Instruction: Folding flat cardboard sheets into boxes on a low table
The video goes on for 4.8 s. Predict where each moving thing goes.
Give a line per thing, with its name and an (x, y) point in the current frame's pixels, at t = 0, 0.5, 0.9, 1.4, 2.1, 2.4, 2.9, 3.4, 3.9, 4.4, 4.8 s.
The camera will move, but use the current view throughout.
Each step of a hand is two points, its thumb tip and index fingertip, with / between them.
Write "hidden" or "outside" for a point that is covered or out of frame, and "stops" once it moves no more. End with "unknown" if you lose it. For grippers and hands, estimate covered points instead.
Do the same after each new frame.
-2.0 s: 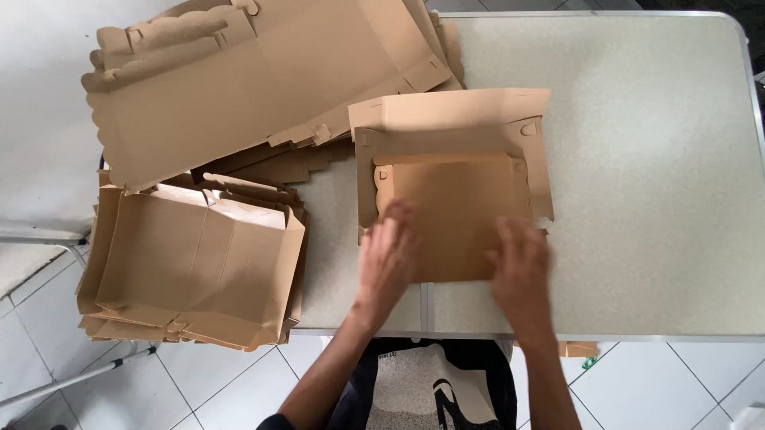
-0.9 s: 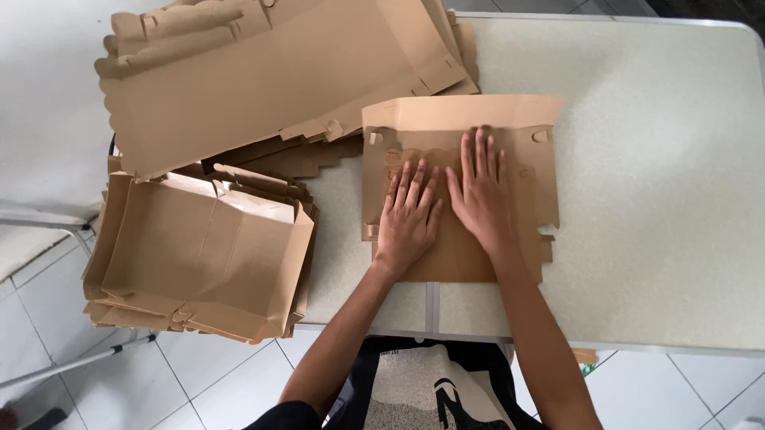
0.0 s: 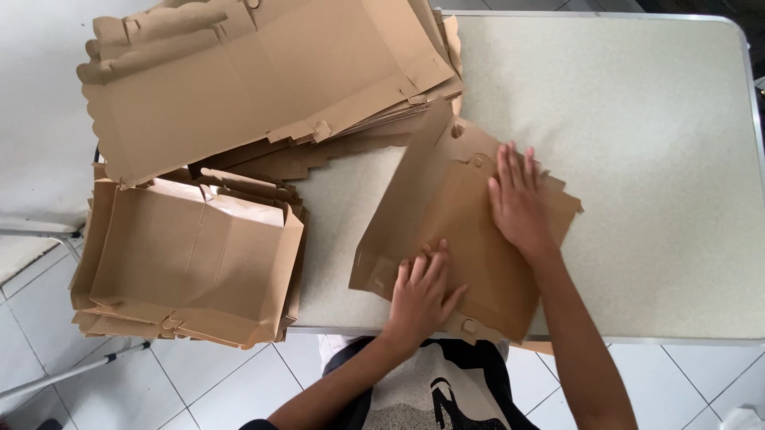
brown die-cut cardboard box sheet: (464, 227) (464, 231) (445, 249) (432, 249) (433, 248) stops
left hand: (467, 288)/(445, 247) (466, 299)/(467, 256) (439, 274)/(439, 229) (430, 237)/(421, 192) (450, 269)/(446, 219) (444, 243)/(434, 199) (430, 233)/(434, 198) (436, 227)/(429, 190) (425, 232)/(430, 196) (441, 230)/(430, 190) (456, 257)/(436, 197)
right hand: (489, 182)/(498, 150) (459, 178)/(460, 142) (436, 192)/(434, 159) (436, 214)/(433, 180) (474, 191)/(508, 155) (478, 227)/(501, 190) (435, 246)/(447, 204) (476, 229)/(495, 193) (435, 240)/(436, 202) (478, 233)/(493, 196) (470, 257)/(491, 217)

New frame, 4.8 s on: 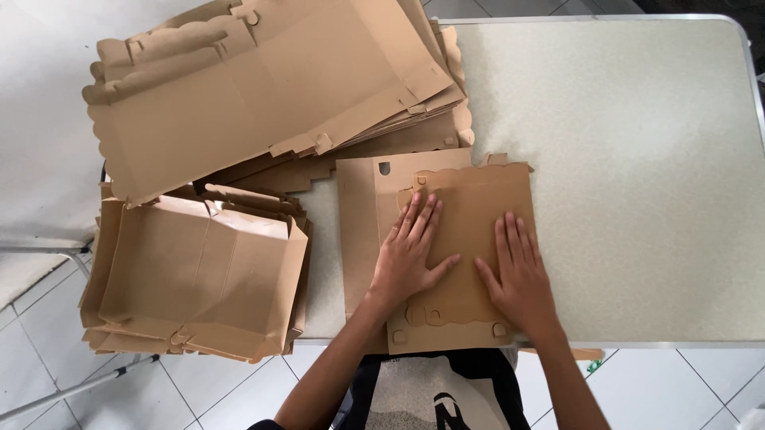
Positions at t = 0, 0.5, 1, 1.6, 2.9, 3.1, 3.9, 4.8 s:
brown die-cut cardboard box sheet: (440, 248) (442, 246) (442, 247) (442, 243) (439, 233) (440, 236) (448, 249) (447, 231)
left hand: (462, 263)/(440, 203) (460, 253)/(442, 202) (450, 234)/(428, 191) (493, 213)/(497, 179) (423, 247)/(411, 207) (422, 248)/(408, 209) (368, 256)/(337, 222) (347, 251)/(350, 229)
right hand: (476, 262)/(495, 222) (475, 192)/(499, 156) (456, 280)/(471, 239) (454, 281)/(473, 241) (465, 259)/(478, 212) (474, 310)/(489, 253) (488, 318)/(511, 251) (539, 271)/(556, 251)

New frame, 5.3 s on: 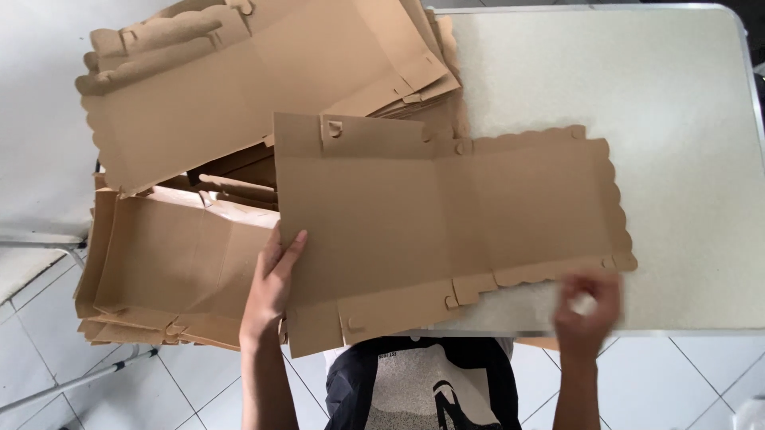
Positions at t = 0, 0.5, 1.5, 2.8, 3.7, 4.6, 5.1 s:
brown die-cut cardboard box sheet: (438, 220) (422, 222) (497, 229) (485, 242) stops
left hand: (306, 229)/(303, 205) (283, 244)/(294, 208) (476, 265)/(474, 225) (472, 289)/(460, 242) (456, 276)/(445, 232) (466, 269)/(454, 224) (474, 246)/(457, 200)
right hand: (569, 279)/(572, 278) (435, 302)/(434, 250) (556, 258)/(602, 217) (467, 238)/(470, 202) (467, 234)/(472, 200) (465, 232)/(474, 197) (474, 228)/(477, 197)

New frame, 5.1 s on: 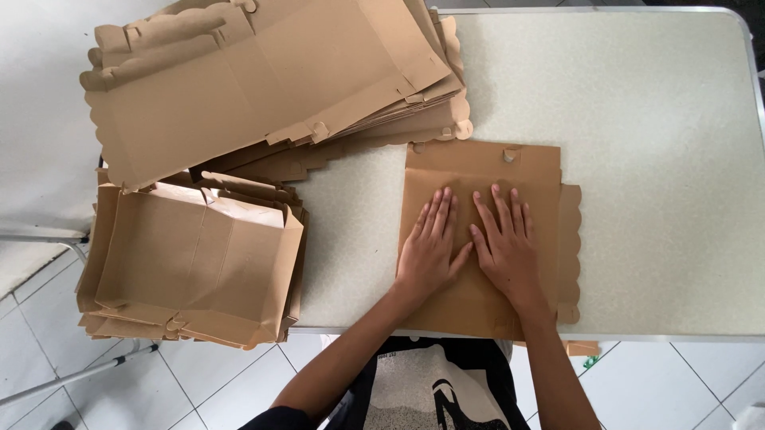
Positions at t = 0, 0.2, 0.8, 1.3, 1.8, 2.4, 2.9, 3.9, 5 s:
brown die-cut cardboard box sheet: (483, 239) (482, 238) (482, 238) (478, 239) (477, 241) (475, 233) (494, 237) (498, 233) (501, 232)
left hand: (472, 246)/(455, 199) (477, 280)/(468, 234) (453, 223)/(430, 181) (446, 224)/(416, 182) (431, 247)/(388, 202) (412, 234)/(413, 218) (437, 236)/(415, 213) (407, 204)/(388, 167) (395, 206)/(385, 173)
right hand: (472, 228)/(475, 196) (470, 227)/(474, 196) (471, 233)/(476, 200) (504, 242)/(520, 208) (500, 243)/(517, 210) (525, 245)/(562, 207) (552, 241)/(546, 220) (388, 268)/(401, 217) (393, 264)/(398, 217)

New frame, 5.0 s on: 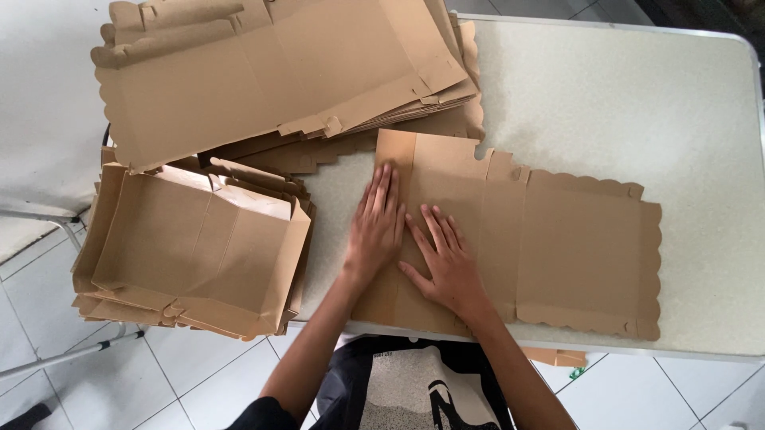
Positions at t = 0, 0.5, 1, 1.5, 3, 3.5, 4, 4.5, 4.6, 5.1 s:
brown die-cut cardboard box sheet: (508, 239) (510, 239) (516, 243) (529, 241) (530, 223) (536, 222) (542, 234) (548, 241) (542, 234) (459, 154)
left hand: (404, 206)/(397, 172) (403, 218)/(397, 185) (421, 262)/(411, 222) (432, 240)/(415, 193) (414, 266)/(398, 251) (435, 291)/(428, 248) (448, 237)/(434, 188) (438, 197)/(430, 203) (409, 207)/(430, 205) (370, 226)/(363, 217)
right hand: (399, 265)/(406, 217) (406, 250)/(409, 213) (419, 244)/(416, 211) (435, 249)/(430, 217) (454, 261)/(468, 215) (440, 294)/(443, 248) (447, 313)/(453, 254) (514, 321)/(502, 324) (528, 323)/(513, 316) (522, 238)/(537, 211)

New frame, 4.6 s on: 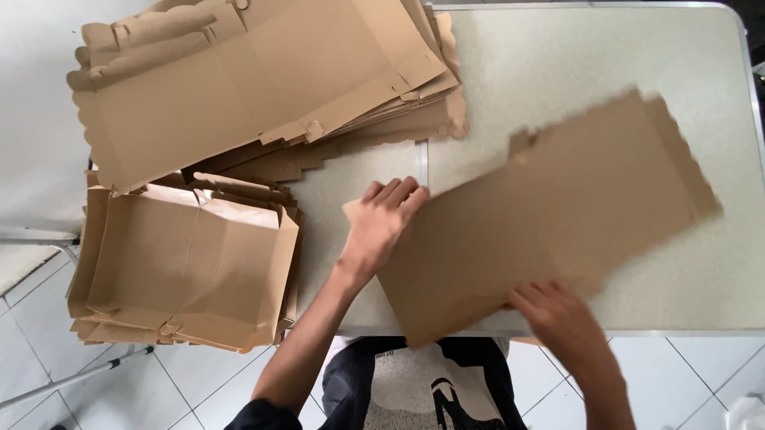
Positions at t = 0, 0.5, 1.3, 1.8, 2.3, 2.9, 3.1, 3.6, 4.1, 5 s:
brown die-cut cardboard box sheet: (535, 220) (444, 146) (438, 144) (441, 143) (450, 137) (442, 133) (439, 132) (439, 130) (433, 130) (435, 142)
left hand: (398, 203)/(419, 200) (361, 225)/(354, 216) (445, 283)/(449, 241) (494, 279)/(499, 255) (497, 257)/(486, 238) (478, 272)/(476, 248) (473, 268)/(475, 248) (469, 271)/(470, 246) (469, 266)/(472, 242) (499, 289)/(492, 245)
right hand: (529, 310)/(513, 305) (516, 226)/(529, 197) (449, 282)/(461, 245) (510, 245)/(527, 224) (510, 238)/(539, 217) (487, 243)/(523, 213) (477, 245)/(509, 220) (483, 254)/(489, 237) (487, 250)/(486, 244) (492, 253)/(501, 249)

